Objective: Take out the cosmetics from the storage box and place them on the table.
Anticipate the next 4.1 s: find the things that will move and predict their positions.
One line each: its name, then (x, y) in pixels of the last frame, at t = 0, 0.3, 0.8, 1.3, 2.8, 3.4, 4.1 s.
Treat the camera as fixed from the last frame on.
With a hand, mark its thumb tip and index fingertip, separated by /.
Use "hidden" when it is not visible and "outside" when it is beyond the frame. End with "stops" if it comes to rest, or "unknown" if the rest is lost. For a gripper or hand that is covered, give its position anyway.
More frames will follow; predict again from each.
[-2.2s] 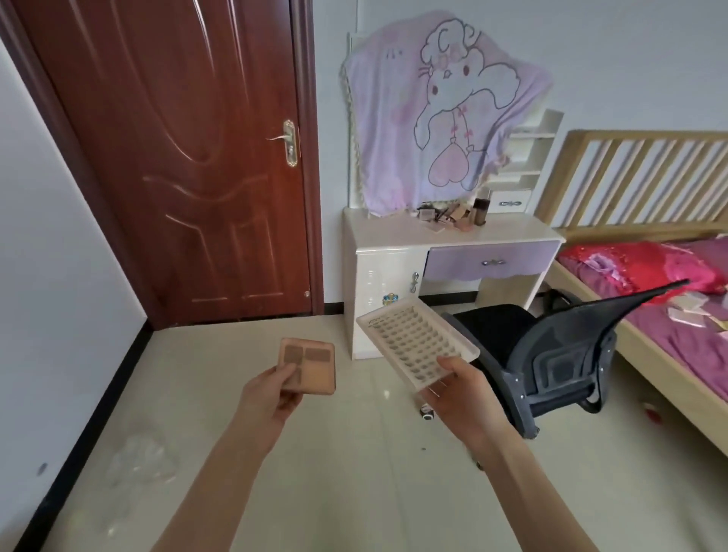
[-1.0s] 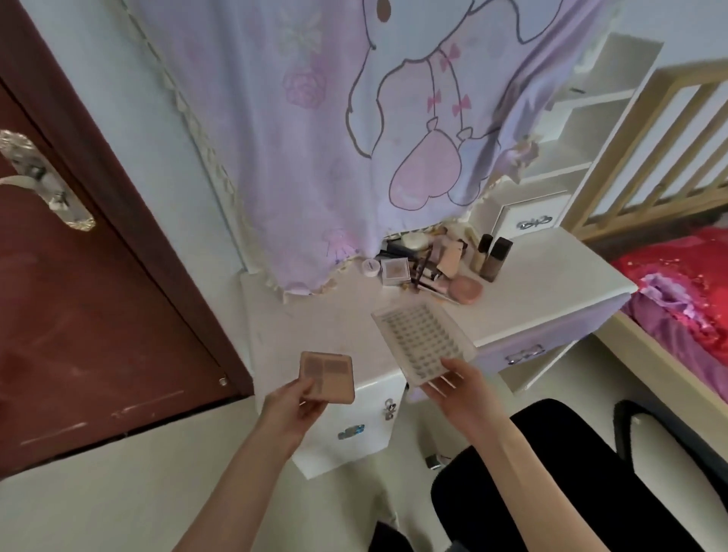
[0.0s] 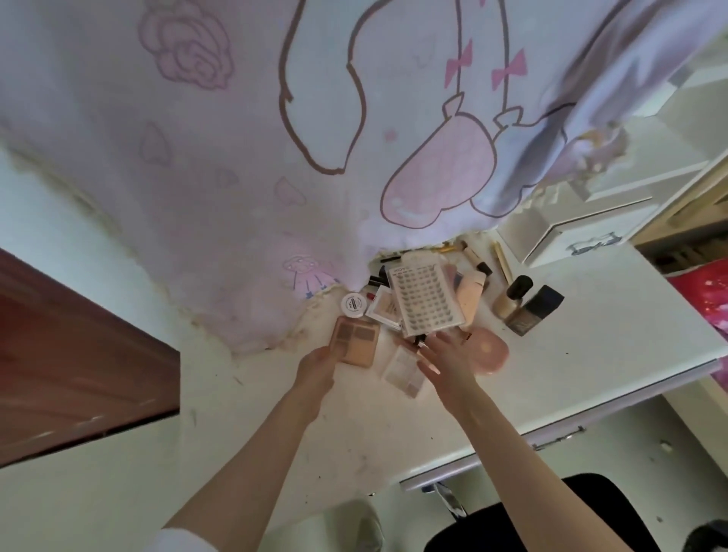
clear false eyelash box: (424, 297) (422, 313) hidden hidden hidden hidden hidden
left hand: (341, 350)/(341, 350) (262, 423)/(253, 391) unknown
right hand: (425, 339)/(425, 331) (335, 388)/(349, 358) unknown

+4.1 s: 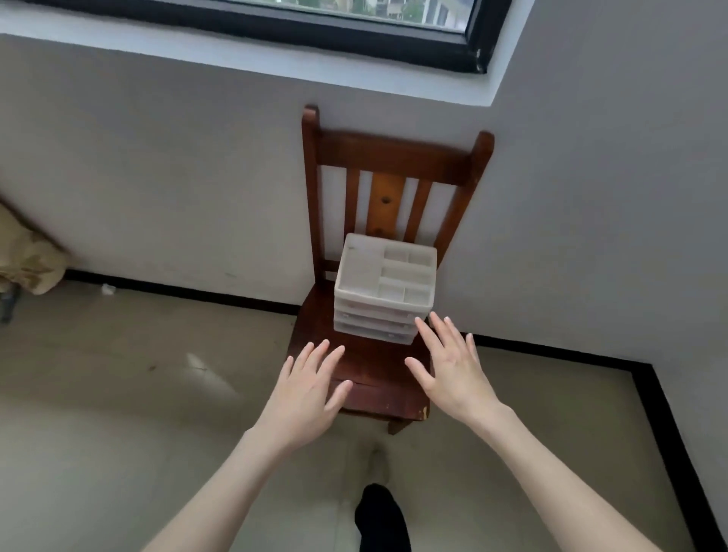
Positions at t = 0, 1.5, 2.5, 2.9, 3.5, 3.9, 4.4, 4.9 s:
small pink blush compact: hidden (350, 329) (350, 329) (342, 343) (354, 348) (363, 352) (356, 356) (330, 364)
rosy brown compact with clear lid: hidden hidden (398, 326) (392, 335) (379, 352) (377, 345) (363, 337) (338, 343)
nine-shade eyeshadow palette: hidden (379, 310) (379, 310) (379, 310) (379, 310) (379, 310) (375, 317) (370, 328)
left hand: (345, 375)/(339, 337) (355, 343)/(369, 351) (378, 340)/(376, 321) (359, 347)/(362, 332) (352, 342)/(358, 329) (366, 330)/(359, 325) (357, 332)/(349, 329) (327, 341)/(330, 342)
right hand: (408, 352)/(417, 310) (396, 298)/(401, 274) (394, 340)/(396, 318) (388, 346)/(389, 336) (382, 349)/(389, 345) (385, 345)/(378, 343) (386, 332)/(388, 327) (368, 347)/(386, 336)

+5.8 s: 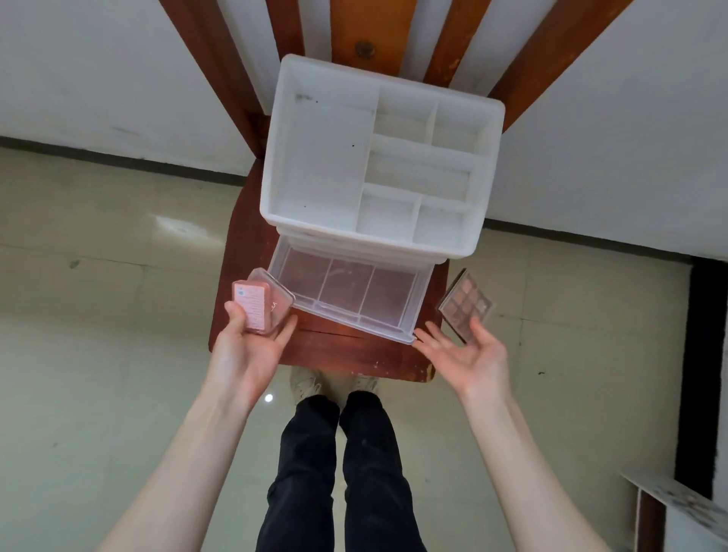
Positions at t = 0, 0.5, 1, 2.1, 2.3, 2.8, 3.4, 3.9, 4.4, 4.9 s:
clear plastic storage box drawer: (348, 289) (359, 269) (361, 261) hidden hidden hidden hidden hidden hidden hidden
small pink blush compact: (251, 306) (263, 268) (296, 320) hidden hidden hidden hidden hidden hidden hidden
rosy brown compact with clear lid: (273, 299) (280, 259) (316, 321) hidden hidden hidden hidden hidden hidden hidden
nine-shade eyeshadow palette: (465, 306) (461, 289) (476, 334) hidden hidden hidden hidden hidden hidden hidden
left hand: (235, 299)/(264, 287) (253, 271)/(283, 255) (278, 310)/(305, 307) unknown
right hand: (457, 317)/(446, 312) (453, 296)/(426, 288) (463, 340)/(455, 331) unknown

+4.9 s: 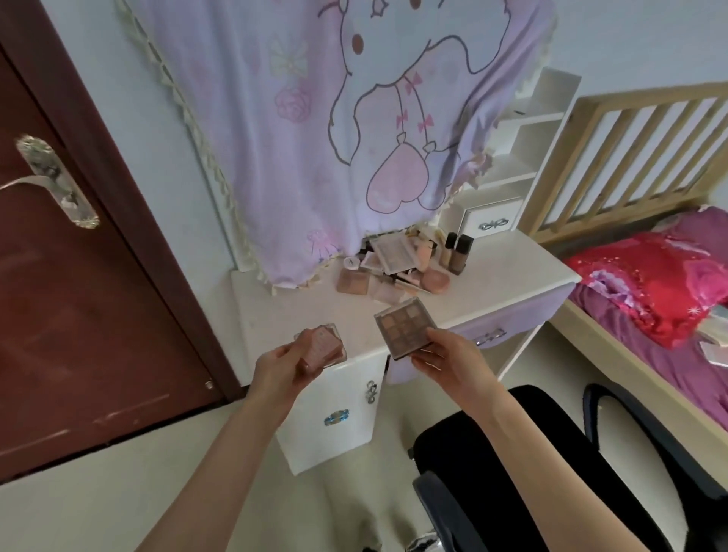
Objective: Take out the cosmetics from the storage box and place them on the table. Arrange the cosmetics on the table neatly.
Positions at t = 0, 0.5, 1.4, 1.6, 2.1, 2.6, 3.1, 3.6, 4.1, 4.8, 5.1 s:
clear false eyelash box: (394, 253) (394, 253) (394, 253) (394, 253) (394, 253) (394, 253) (394, 253) (398, 250) (404, 242) (470, 247) (482, 268)
small pink blush compact: (320, 347) (346, 277) (344, 240) (359, 243) (372, 246) (371, 244) (356, 259) stops
rosy brown compact with clear lid: (332, 351) (356, 274) (349, 234) (365, 235) (378, 238) (384, 244) (391, 250) stops
nine-shade eyeshadow palette: (406, 328) (407, 260) (393, 230) (395, 230) (396, 241) (392, 243) stops
left hand: (309, 332)/(316, 344) (342, 275)/(343, 277) (337, 240)/(339, 240) (353, 243)/(355, 243) (364, 245)/(365, 245) (367, 245)/(364, 245) (400, 272)/(392, 257) (399, 265)/(398, 254) (404, 246)/(398, 240) (468, 264)/(470, 251) (502, 276)/(494, 260)
right hand: (423, 333)/(417, 336) (417, 264)/(412, 263) (401, 230)/(399, 232) (403, 233)/(400, 233) (407, 240)/(404, 238) (398, 251)/(397, 237) (422, 271)/(415, 257) (424, 280)/(420, 266) (423, 278)/(417, 263) (500, 231)/(465, 234) (494, 249)/(467, 252)

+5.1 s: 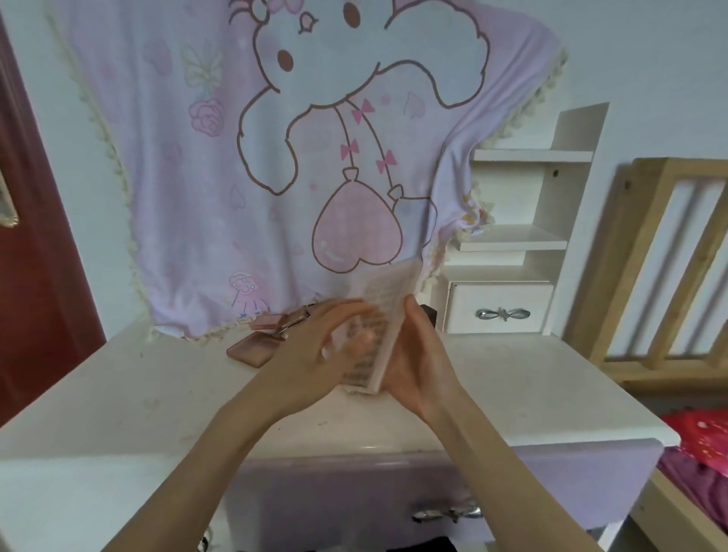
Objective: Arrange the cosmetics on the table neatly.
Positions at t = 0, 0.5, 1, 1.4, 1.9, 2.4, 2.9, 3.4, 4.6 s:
clear false eyelash box: (375, 328) (356, 347) (360, 361) (442, 328) (503, 357) (508, 370) (510, 368) stops
left hand: (373, 332)/(385, 307) (378, 334)/(378, 292) (377, 345)/(386, 306) (465, 274)/(460, 284) (492, 275)/(498, 276) (507, 288)/(510, 291) (511, 290)/(511, 287) (519, 310)/(520, 288) (243, 362)/(237, 339)
right hand: (400, 293)/(355, 295) (365, 320)/(347, 310) (368, 334)/(348, 322) (474, 316)/(455, 302) (540, 368)/(540, 351) (528, 371)/(561, 358) (519, 369)/(569, 349) (533, 367)/(569, 349) (266, 319)/(278, 306)

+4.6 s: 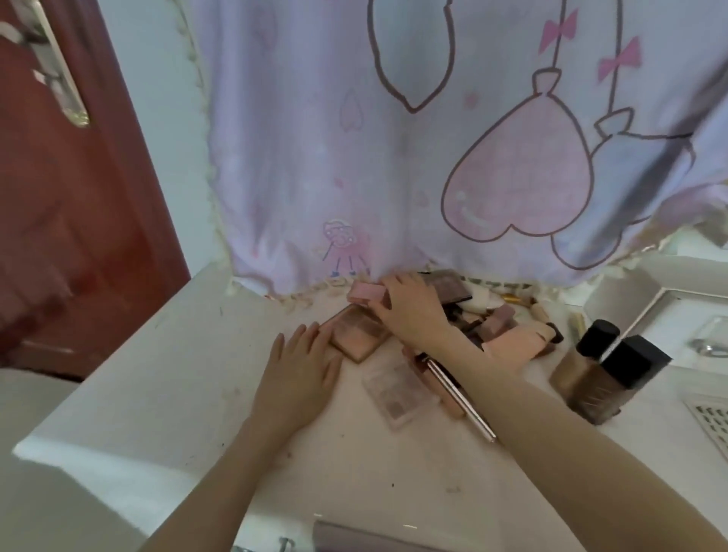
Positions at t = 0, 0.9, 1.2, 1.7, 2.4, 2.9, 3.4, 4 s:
small pink blush compact: (367, 294) (345, 267) (337, 265) (323, 261) (407, 157) (336, 223) (234, 279) (230, 265)
left hand: (336, 352)/(329, 316) (264, 270)/(263, 257) (263, 259)/(266, 253) (323, 286)/(314, 233) (404, 209)/(429, 124) (314, 140)/(333, 136) (237, 234)/(245, 236) (238, 229)/(244, 230)
right hand: (368, 296)/(382, 277) (336, 272)/(350, 258) (330, 267)/(345, 259) (326, 239)/(313, 271) (419, 150)/(374, 168) (349, 215)/(314, 223) (246, 286)/(243, 284) (223, 273)/(248, 254)

